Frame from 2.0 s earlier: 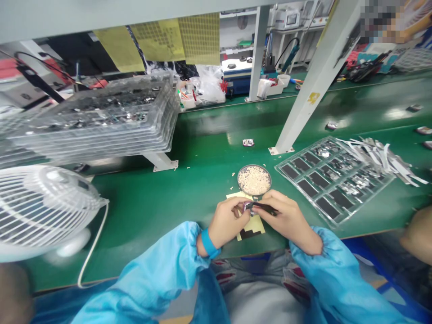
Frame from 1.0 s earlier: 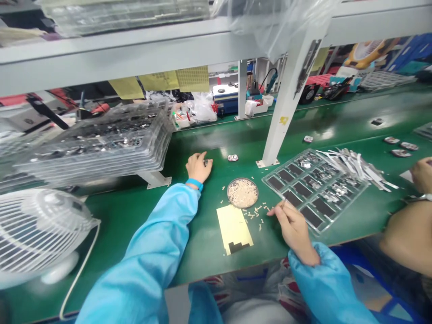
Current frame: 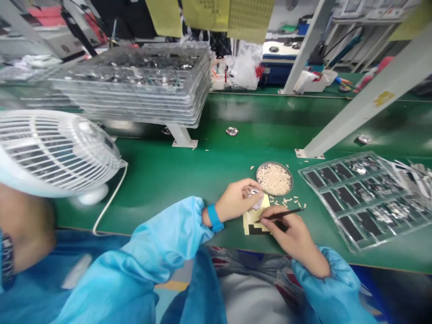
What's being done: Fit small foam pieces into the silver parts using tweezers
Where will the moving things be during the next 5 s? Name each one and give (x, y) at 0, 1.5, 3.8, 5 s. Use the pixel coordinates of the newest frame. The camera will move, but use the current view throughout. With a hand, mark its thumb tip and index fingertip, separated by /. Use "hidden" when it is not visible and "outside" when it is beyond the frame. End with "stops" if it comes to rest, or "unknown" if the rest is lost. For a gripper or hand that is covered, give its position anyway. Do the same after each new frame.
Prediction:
black tweezers: (283, 213) (296, 214) (393, 183) (283, 207)
small silver part: (255, 197) (257, 203) (262, 200) (263, 204)
left hand: (263, 195)/(261, 191) (259, 201)/(262, 198) (265, 206)/(263, 195) (264, 192)/(267, 197)
right hand: (263, 221)/(262, 217) (276, 212)/(278, 208) (380, 188)/(372, 188) (268, 211)/(269, 216)

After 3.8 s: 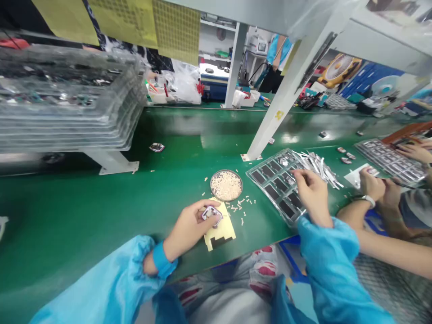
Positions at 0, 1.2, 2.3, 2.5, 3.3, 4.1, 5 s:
black tweezers: (299, 171) (237, 212) (236, 207) (236, 206) (244, 207) (235, 223) (239, 211)
small silver part: (211, 214) (212, 218) (220, 215) (220, 214) (218, 215) (219, 220) (221, 215)
left hand: (221, 217)/(219, 206) (216, 204)/(222, 207) (225, 223)/(226, 205) (225, 224)/(225, 205) (223, 223)/(225, 205) (225, 229)/(228, 210) (225, 224)/(226, 206)
right hand: (294, 177)/(291, 177) (224, 221)/(227, 225) (225, 216)/(229, 209) (226, 216)/(228, 209) (228, 216)/(232, 207) (229, 228)/(222, 218) (226, 222)/(227, 205)

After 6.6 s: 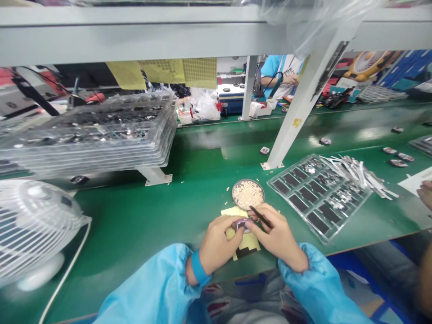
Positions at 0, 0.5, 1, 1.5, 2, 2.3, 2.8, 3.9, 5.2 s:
black tweezers: (261, 217) (259, 225) (252, 219) (275, 203) (290, 220) (286, 214) (274, 230) (266, 224) (267, 226)
small silver part: (242, 224) (240, 223) (236, 224) (231, 215) (198, 163) stops
small silver part: (265, 150) (265, 150) (265, 150) (265, 150) (265, 150) (264, 149) (248, 194) (233, 231) (233, 232)
left hand: (241, 227)/(247, 221) (239, 228)/(246, 223) (238, 227)/(243, 223) (231, 212)/(233, 213) (236, 160)/(230, 151) (262, 155)/(253, 149) (247, 193)/(246, 185) (236, 227)/(243, 222) (237, 228)/(244, 220)
right hand: (252, 221)/(250, 215) (249, 226)/(248, 223) (245, 224)/(247, 225) (271, 205)/(268, 207) (286, 213)/(281, 227) (281, 212)/(273, 216) (264, 235)/(262, 231) (254, 228)/(252, 224) (255, 232)/(254, 227)

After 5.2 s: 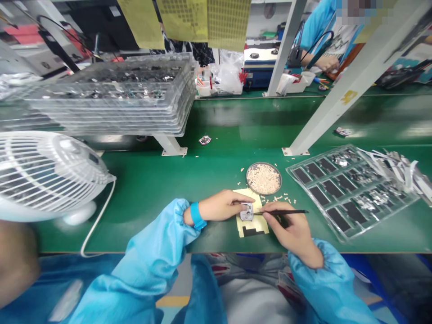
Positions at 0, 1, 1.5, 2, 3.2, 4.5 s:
black tweezers: (281, 212) (399, 192) hidden hidden (281, 200) (276, 199)
small silver part: (246, 212) (254, 205) (251, 208) (252, 209) (253, 212) (260, 203)
left hand: (247, 208)/(255, 202) (259, 205)/(259, 200) (260, 206)/(255, 204) (260, 205)/(256, 204) (259, 200)/(258, 205) (265, 214)/(265, 196)
right hand: (267, 216)/(267, 211) (379, 188)/(370, 191) (355, 176)/(369, 181) (358, 178)/(369, 183) (272, 203)/(271, 208) (263, 208)/(266, 200)

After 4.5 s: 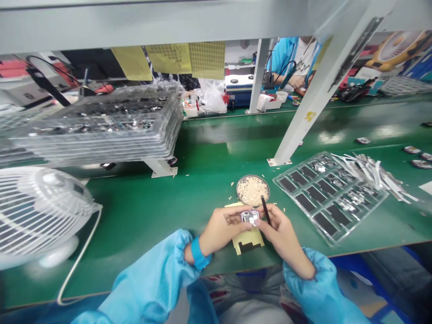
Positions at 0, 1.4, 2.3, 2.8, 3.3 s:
black tweezers: (265, 211) (264, 211) (266, 219) (258, 218) (269, 191)
small silver part: (250, 217) (249, 216) (247, 218) (242, 212) (238, 206)
left hand: (255, 227)/(254, 208) (252, 221)/(258, 214) (247, 221)/(253, 213) (244, 218)/(251, 209) (244, 209)/(246, 202)
right hand: (254, 221)/(256, 212) (248, 216)/(253, 218) (257, 220)/(254, 218) (254, 219)/(248, 216) (263, 194)/(259, 195)

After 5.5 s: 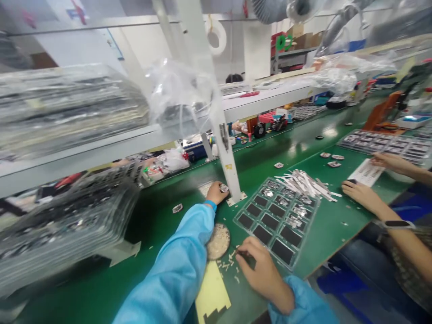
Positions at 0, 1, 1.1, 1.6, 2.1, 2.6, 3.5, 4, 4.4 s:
black tweezers: (244, 255) (227, 276) (228, 277) (234, 274) (233, 276) (232, 276) (232, 272) (230, 278) (237, 273)
small silver part: (223, 188) (209, 288) stops
left hand: (226, 195)/(222, 187) (209, 288)/(215, 278) (209, 287)/(215, 278) (211, 284)/(216, 275) stops
right hand: (240, 256)/(238, 257) (220, 295)/(220, 291) (220, 297)/(220, 293) (223, 282)/(220, 278) (222, 285)/(219, 281) (222, 287)/(220, 281) (221, 285)/(224, 280) (221, 287)/(226, 284) (232, 278)/(235, 287)

